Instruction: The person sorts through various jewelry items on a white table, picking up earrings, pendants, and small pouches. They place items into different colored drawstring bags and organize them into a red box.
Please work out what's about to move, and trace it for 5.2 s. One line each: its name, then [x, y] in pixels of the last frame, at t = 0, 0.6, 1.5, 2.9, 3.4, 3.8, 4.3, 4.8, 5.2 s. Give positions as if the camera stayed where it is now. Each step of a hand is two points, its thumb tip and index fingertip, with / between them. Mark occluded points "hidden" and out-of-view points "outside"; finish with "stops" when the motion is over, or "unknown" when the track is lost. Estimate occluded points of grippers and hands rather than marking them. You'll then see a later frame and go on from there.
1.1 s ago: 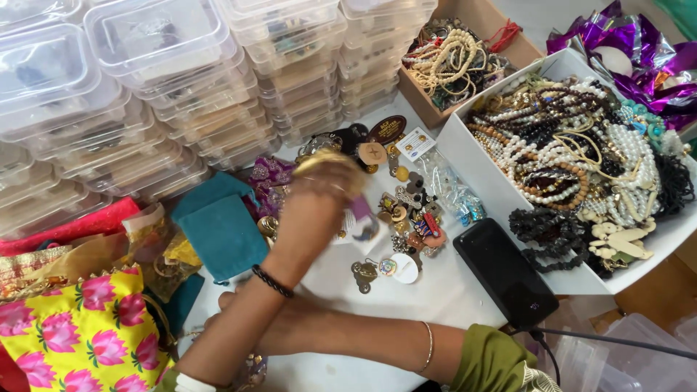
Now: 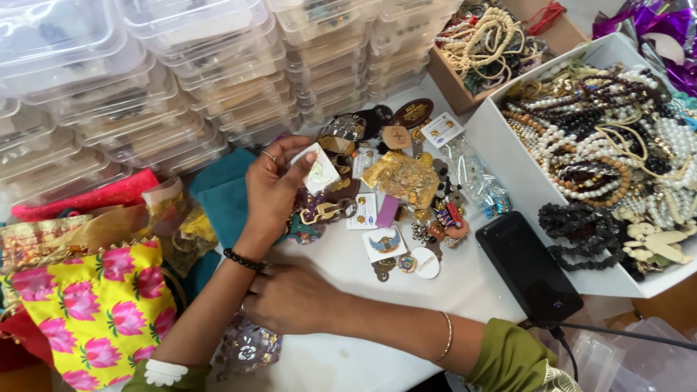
brown and gold keychain: [327, 209] [327, 209] [346, 175] hidden hidden hidden hidden hidden hidden
amber and gold rectangular pendant: hidden hidden hidden hidden hidden hidden [338, 165] [331, 191] [339, 201]
left hand: [313, 158]/[308, 143] [328, 234]/[327, 204] [361, 183]/[365, 168] [335, 142]/[342, 114] [325, 151]/[337, 134] [327, 147]/[336, 136] [326, 164]/[330, 155] [317, 186]/[328, 182] [323, 203]/[325, 194]
right hand: [252, 316]/[261, 308] [253, 317]/[248, 294] [252, 317]/[254, 301] [261, 320]/[245, 308] [258, 316]/[246, 306] [256, 317]/[248, 306] [252, 317]/[238, 308] [253, 317]/[257, 305] [269, 309]/[273, 303]

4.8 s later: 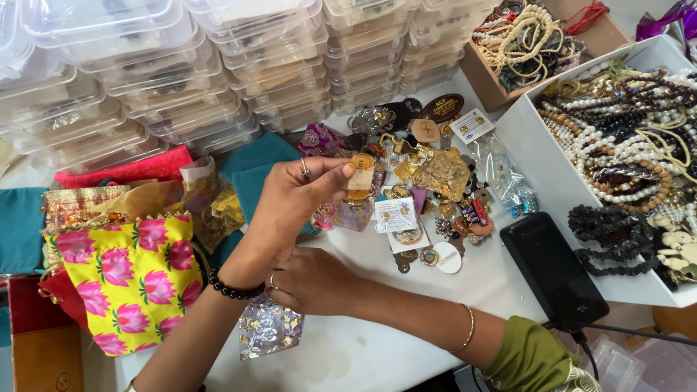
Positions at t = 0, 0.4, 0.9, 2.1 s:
amber and gold rectangular pendant: [360, 177] [366, 189] [345, 193] [359, 238]
magenta patterned pouch: [321, 142] [321, 142] [321, 142] [323, 157]
left hand: [348, 171]/[357, 169] [351, 189]/[353, 180] [333, 188]/[336, 181] [350, 212]/[353, 204]
right hand: [274, 297]/[277, 286] [288, 292]/[292, 286] [285, 298]/[284, 282] [273, 297]/[266, 279]

